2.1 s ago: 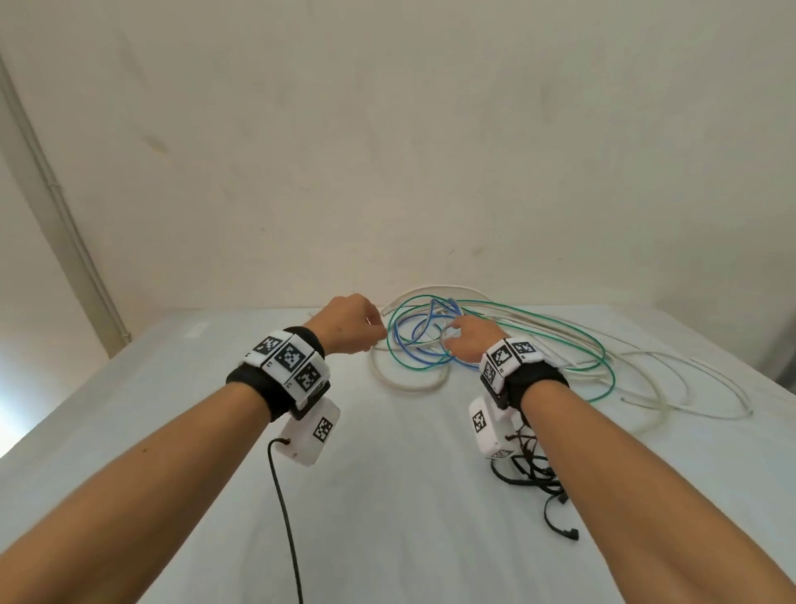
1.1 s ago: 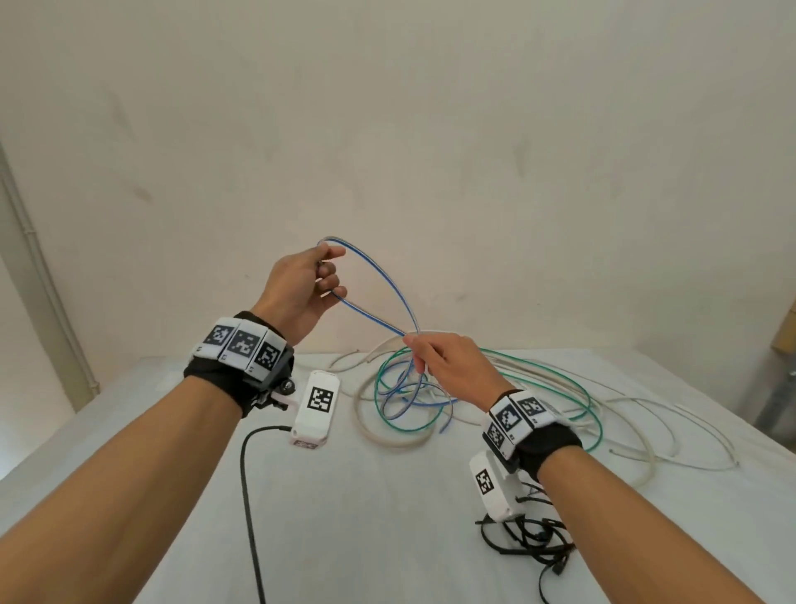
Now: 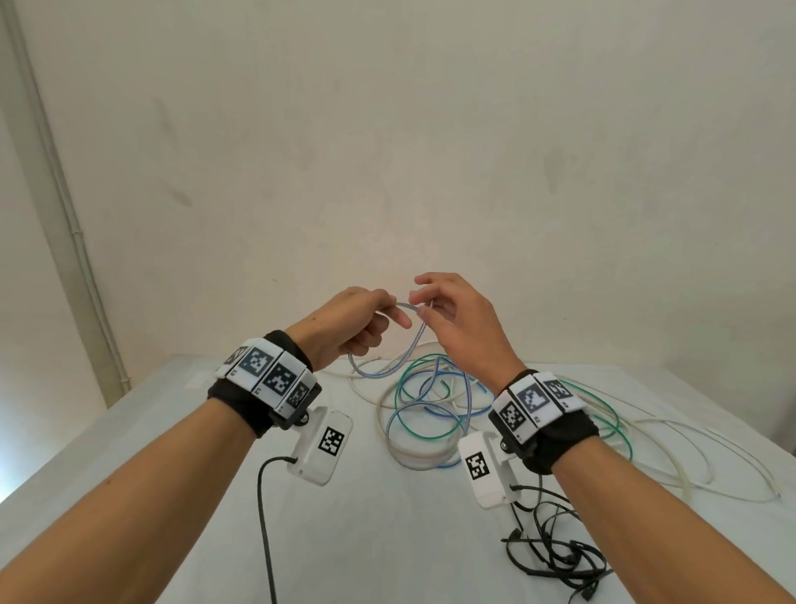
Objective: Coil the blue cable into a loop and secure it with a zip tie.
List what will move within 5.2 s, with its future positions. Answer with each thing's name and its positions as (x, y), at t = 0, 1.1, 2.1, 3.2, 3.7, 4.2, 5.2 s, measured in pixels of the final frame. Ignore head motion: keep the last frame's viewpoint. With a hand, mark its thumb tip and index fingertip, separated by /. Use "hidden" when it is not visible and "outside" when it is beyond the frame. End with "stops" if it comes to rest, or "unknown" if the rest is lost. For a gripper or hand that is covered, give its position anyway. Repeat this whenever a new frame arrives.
blue cable: (404, 361) (429, 379) (409, 333) (377, 276) (409, 309) (402, 353) (384, 324)
left hand: (390, 298)/(406, 324) (394, 301)/(403, 302) (386, 273)/(402, 291) (332, 189)/(345, 213) (406, 287)/(399, 309) (404, 310)/(392, 340) (368, 268)/(361, 272)
right hand: (426, 310)/(415, 300) (404, 300)/(399, 283) (416, 289)/(397, 304) (409, 308)/(389, 301) (414, 311)/(400, 305) (435, 301)/(427, 307) (407, 361)/(393, 343)

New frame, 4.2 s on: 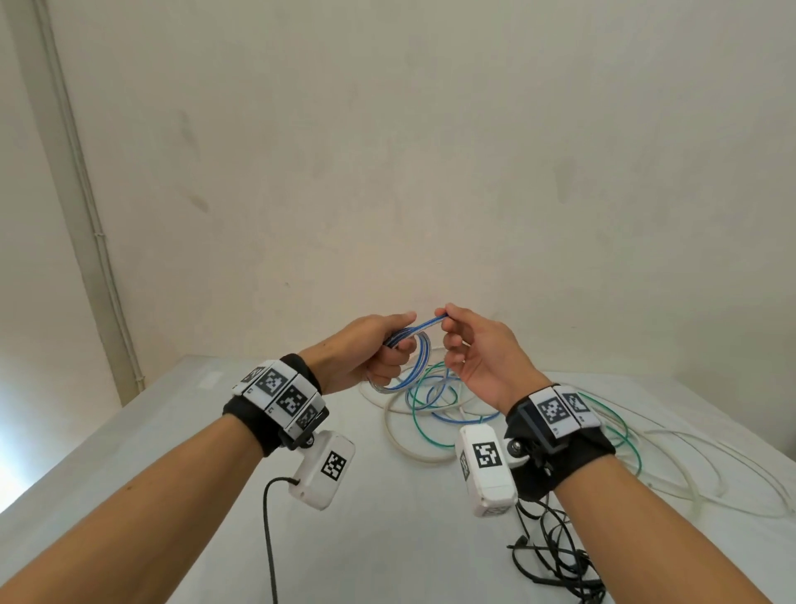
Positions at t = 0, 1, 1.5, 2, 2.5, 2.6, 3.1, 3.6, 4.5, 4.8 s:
blue cable: (412, 357) (394, 329) (375, 340) (409, 336) (419, 366) (415, 369) (400, 348) (420, 342) (416, 321) (416, 325)
left hand: (415, 315)/(402, 345) (380, 274)/(374, 278) (376, 309)/(372, 303) (413, 340)/(432, 355) (415, 331)/(410, 345) (408, 331)/(403, 347) (384, 314)/(367, 328) (398, 314)/(425, 334) (378, 318)/(384, 325) (378, 317)/(387, 309)
right hand: (445, 307)/(437, 313) (416, 366)/(402, 348) (418, 374)/(403, 377) (422, 304)/(410, 324) (415, 309)/(441, 331) (412, 312)/(450, 330) (420, 305)/(409, 334) (457, 301)/(445, 330) (450, 299)/(441, 321) (445, 315)/(436, 322)

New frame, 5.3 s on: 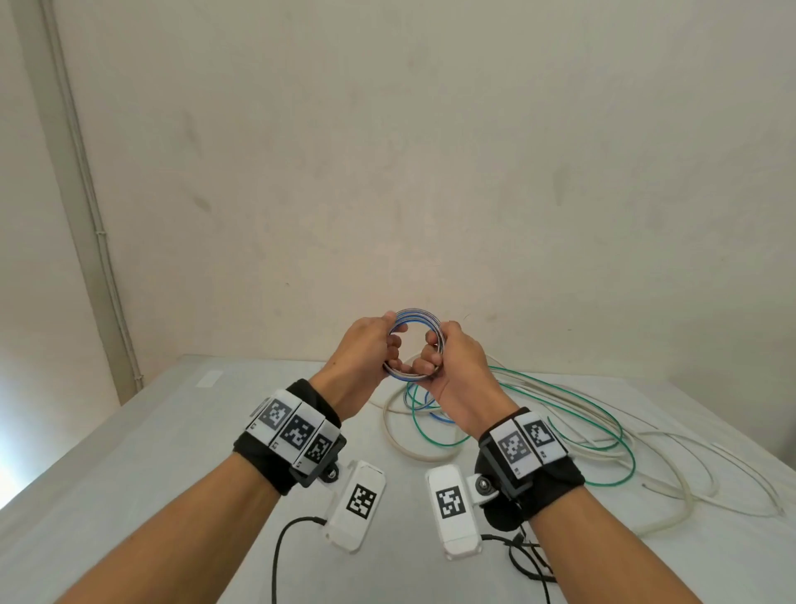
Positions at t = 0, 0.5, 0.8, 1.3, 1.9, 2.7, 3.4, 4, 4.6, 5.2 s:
blue cable: (414, 344) (409, 371) (418, 398) (428, 431) (429, 441) (413, 425) (422, 429) (393, 387) (372, 375) (380, 387)
black zip tie: hidden hidden hidden hidden (519, 518) (474, 443) (485, 433) (416, 349) (404, 358) (408, 357)
left hand: (390, 315)/(406, 331) (404, 326)/(401, 353) (412, 351)/(400, 373) (424, 385)/(416, 408) (424, 396)/(416, 419) (408, 395)/(398, 409) (415, 396)/(404, 412) (386, 348)/(385, 371) (346, 348)/(362, 369) (373, 355)/(380, 373)
right hand: (438, 334)/(433, 342) (421, 323)/(426, 354) (429, 352)/(423, 384) (498, 506)/(510, 497) (491, 506)/(494, 504) (493, 421)/(476, 415) (476, 442)/(482, 450) (400, 359)/(396, 379) (391, 350)/(365, 371) (393, 348)/(385, 378)

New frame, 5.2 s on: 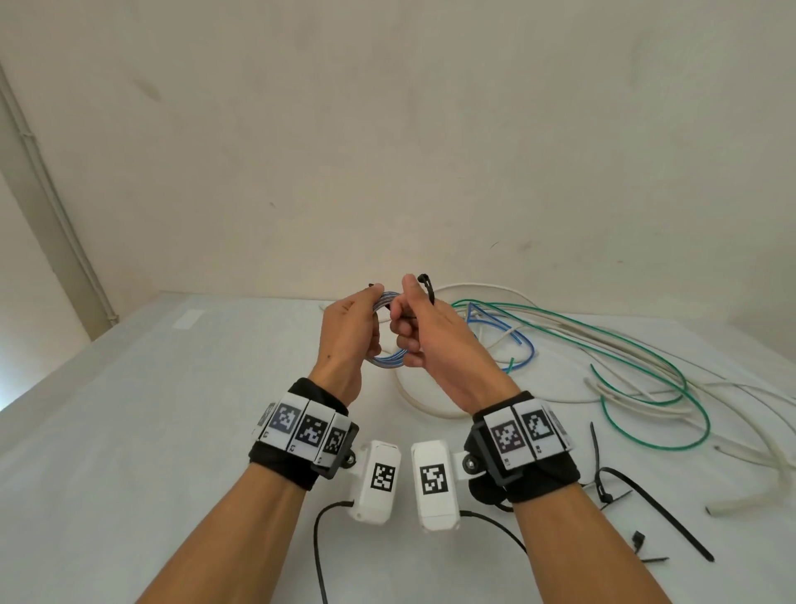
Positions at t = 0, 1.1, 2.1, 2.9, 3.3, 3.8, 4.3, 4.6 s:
blue cable: (388, 329) (397, 352) (400, 357) (402, 360) (400, 363) (396, 360) (398, 363) (405, 371)
black zip tie: (425, 289) (419, 310) (423, 335) (410, 334) (420, 315) (411, 311) (406, 302) (420, 307)
left hand: (378, 288)/(388, 311) (406, 297)/(423, 299) (414, 308)/(427, 323) (411, 301)/(416, 319) (409, 313)/(423, 330) (402, 310)/(404, 311) (399, 323)/(409, 316) (411, 329)/(414, 320)
right hand: (405, 277)/(395, 317) (426, 280)/(418, 287) (420, 306)/(420, 301) (421, 295)/(419, 300) (446, 280)/(441, 288) (414, 295)/(400, 296) (412, 281)/(399, 279) (420, 284)/(408, 281)

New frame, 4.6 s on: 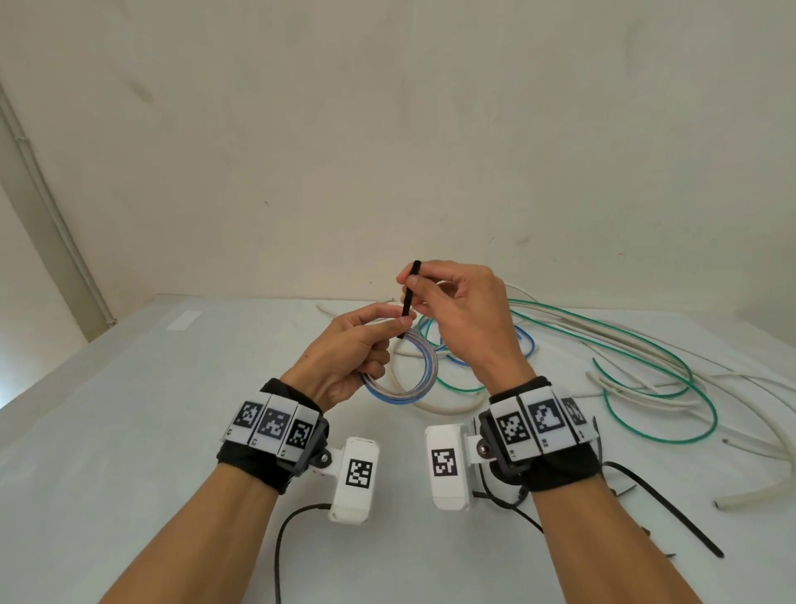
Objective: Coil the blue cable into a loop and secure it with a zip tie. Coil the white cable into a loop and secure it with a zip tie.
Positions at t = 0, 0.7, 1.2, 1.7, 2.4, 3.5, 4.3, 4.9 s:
blue cable: (400, 366) (382, 336) (329, 375) (275, 379) (245, 369) stops
black zip tie: (409, 295) (368, 276) (325, 316) (263, 327) (252, 320) stops
thick white cable: (442, 411) (442, 411) (442, 411) (442, 411) (405, 382) (430, 179) (483, 244) (558, 293)
left hand: (406, 323)/(409, 315) (374, 310)/(381, 313) (307, 349)/(313, 358) (269, 343)/(254, 348) (320, 379)/(298, 359) (413, 286)/(419, 271) (410, 346)/(431, 340) (415, 349)/(430, 340)
right hand: (414, 276)/(400, 273) (397, 335)/(397, 343) (372, 359)/(382, 363) (371, 365)/(376, 378) (424, 391)/(422, 387) (464, 237)/(426, 264) (591, 100)/(556, 132) (612, 121)/(572, 152)

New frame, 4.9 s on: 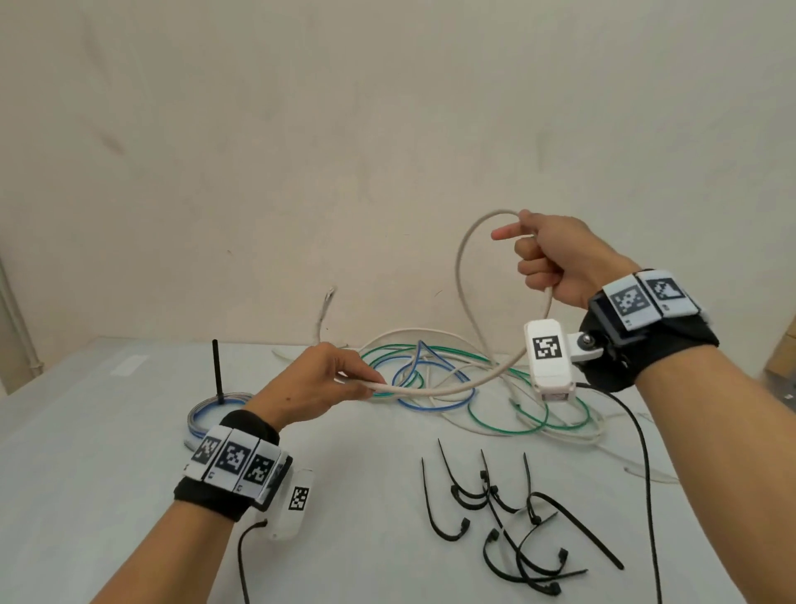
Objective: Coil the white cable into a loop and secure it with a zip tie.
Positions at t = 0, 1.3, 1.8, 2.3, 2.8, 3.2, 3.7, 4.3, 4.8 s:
thick white cable: (485, 349) (372, 298) (330, 305) (328, 321) (351, 327) (370, 316) (381, 318) (373, 309) (337, 250)
left hand: (370, 394)/(384, 385) (351, 332)/(300, 316) (298, 295)/(320, 298) (303, 286)/(309, 279) (347, 286)/(361, 295) (375, 272)/(395, 271) (409, 253)/(411, 261) (390, 244)/(354, 281) (309, 171)/(302, 223)
right hand: (524, 215)/(497, 234) (413, 260)/(400, 270) (366, 279)/(358, 291) (339, 308)/(347, 329) (382, 299)/(375, 313) (408, 292)/(416, 265) (405, 272)/(415, 277) (394, 276)/(406, 272) (326, 326)/(319, 342)

